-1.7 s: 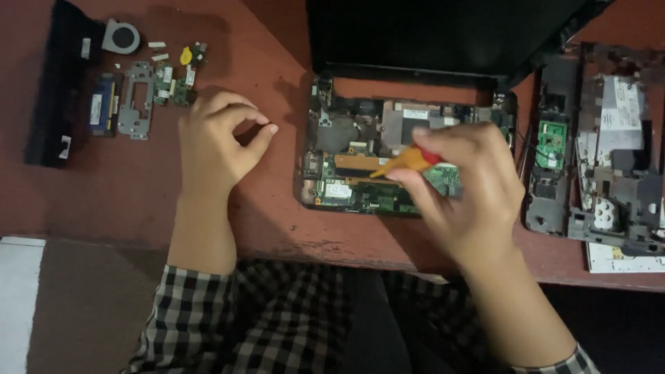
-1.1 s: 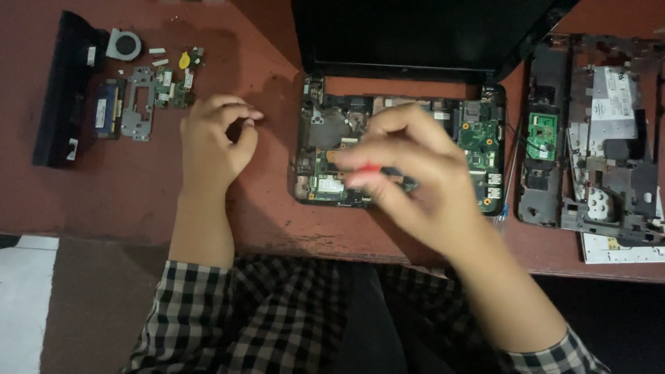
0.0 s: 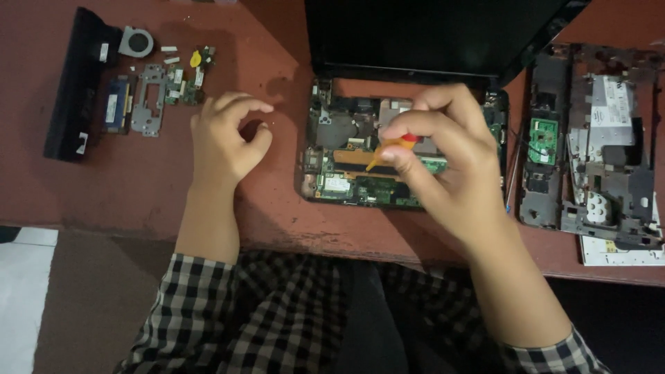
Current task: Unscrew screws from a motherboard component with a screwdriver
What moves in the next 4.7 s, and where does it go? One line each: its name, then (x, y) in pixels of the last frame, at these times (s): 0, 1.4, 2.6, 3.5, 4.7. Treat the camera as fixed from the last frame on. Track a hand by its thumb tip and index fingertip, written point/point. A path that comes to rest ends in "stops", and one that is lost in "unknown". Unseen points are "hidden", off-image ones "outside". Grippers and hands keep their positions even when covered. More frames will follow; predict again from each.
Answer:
right hand: (383, 147)/(385, 134) (407, 145)/(384, 119) (400, 145)/(382, 119) (406, 143)/(383, 122) (408, 142)/(391, 117)

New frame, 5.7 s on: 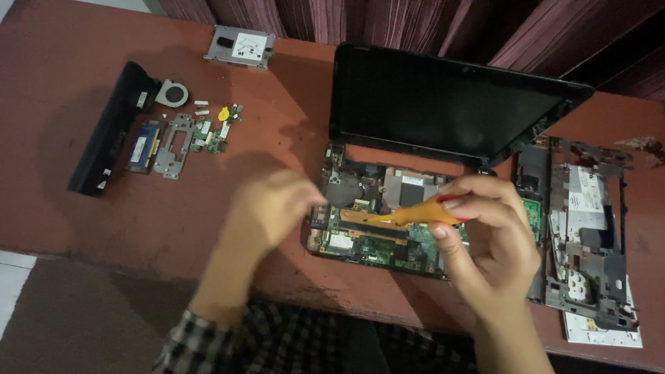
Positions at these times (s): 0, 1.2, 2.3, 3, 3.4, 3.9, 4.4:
yellow screwdriver with red cap: (418, 214) (402, 198) (400, 197) (399, 199) (374, 192) (384, 183) (384, 182)
left hand: (314, 194)/(323, 202) (287, 180)/(285, 176) (286, 182)/(285, 176) (287, 181)/(287, 176) (289, 181)/(288, 175) (289, 178)/(286, 174) (292, 179)/(283, 173)
right hand: (437, 221)/(448, 207) (413, 199)/(418, 184) (411, 197)/(419, 185) (401, 201)/(415, 187) (359, 196)/(366, 177) (378, 183)/(384, 165) (373, 181)/(377, 154)

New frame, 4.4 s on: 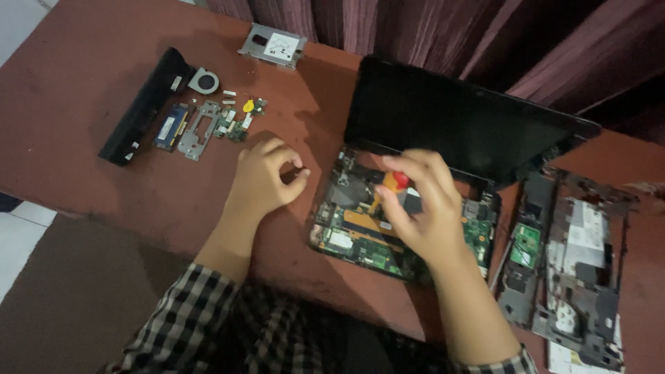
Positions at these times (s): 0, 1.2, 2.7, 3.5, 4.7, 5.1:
yellow screwdriver with red cap: (389, 187) (388, 183) (386, 195) (378, 199) (379, 196) (398, 199)
left hand: (304, 174)/(296, 167) (305, 180)/(297, 161) (323, 198)/(326, 165) (321, 208)/(326, 186) (320, 207)/(328, 187) (330, 209)/(331, 180)
right hand: (379, 184)/(386, 159) (387, 181)/(391, 161) (409, 195)/(404, 174) (389, 194)/(400, 180) (388, 192)/(396, 172) (425, 203)/(434, 181)

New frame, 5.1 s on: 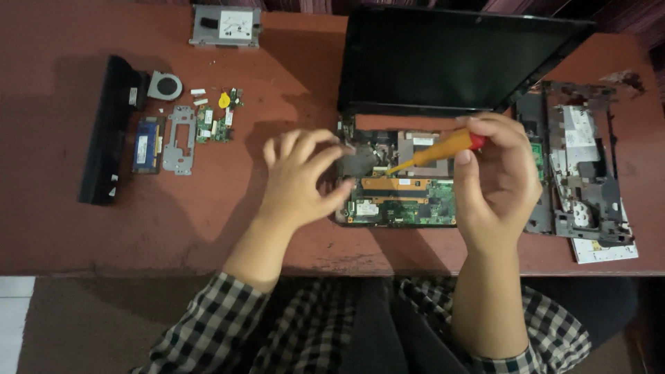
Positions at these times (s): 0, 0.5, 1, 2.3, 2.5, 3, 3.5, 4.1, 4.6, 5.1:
yellow screwdriver with red cap: (436, 152) (433, 158) (477, 153) (405, 161) (407, 159) (381, 159) (385, 157) stops
left hand: (351, 184)/(341, 155) (360, 186)/(357, 187) (301, 156)/(304, 156) (298, 166)/(297, 160) (298, 166)/(297, 159) (301, 161)/(300, 160) stops
right hand: (468, 147)/(471, 123) (463, 153)/(473, 137) (514, 156)/(529, 137) (427, 153)/(433, 137) (428, 150)/(436, 137) (393, 165)/(384, 136) (407, 158)/(384, 136) (403, 151)/(395, 125) (413, 145)/(400, 119) (408, 151)/(398, 131)

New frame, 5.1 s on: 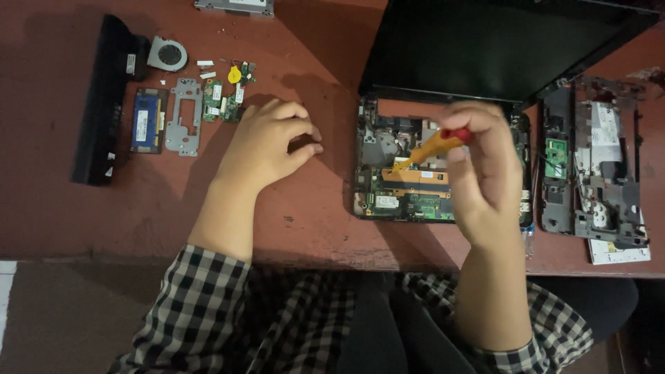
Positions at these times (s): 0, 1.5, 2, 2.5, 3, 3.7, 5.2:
yellow screwdriver with red cap: (432, 146) (478, 147) (562, 160) (551, 173) (479, 179) (441, 182) (438, 178)
left hand: (319, 146)/(315, 144) (383, 185)/(373, 147) (298, 140)/(298, 134) (321, 143)/(318, 143) (325, 154)/(319, 133) (320, 153)/(317, 135) (319, 151)/(315, 140)
right hand: (459, 146)/(446, 122) (522, 147)/(541, 121) (605, 160)/(626, 157) (584, 166)/(605, 160) (500, 181)/(512, 166) (426, 191)/(453, 160) (448, 178)/(449, 162)

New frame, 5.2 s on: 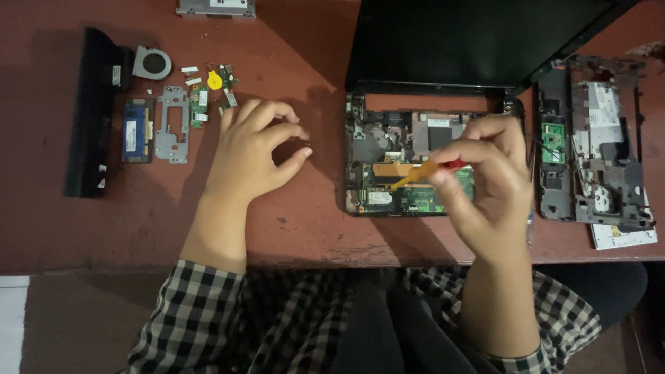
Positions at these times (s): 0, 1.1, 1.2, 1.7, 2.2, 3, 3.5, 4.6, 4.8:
yellow screwdriver with red cap: (423, 171) (594, 176) (611, 180) (660, 196) (661, 201) (512, 186) (448, 179) (427, 178) (428, 177)
left hand: (307, 150)/(302, 139) (399, 193)/(395, 161) (400, 192)/(393, 161) (404, 189)/(396, 165) (402, 190)/(392, 165) (369, 212)/(372, 173) (375, 215)/(370, 178) stops
right hand: (432, 171)/(433, 154) (664, 180)/outside outside outside outside (546, 186)/(550, 168) (471, 175)/(481, 157) (445, 174)/(433, 147) (444, 177)/(434, 156)

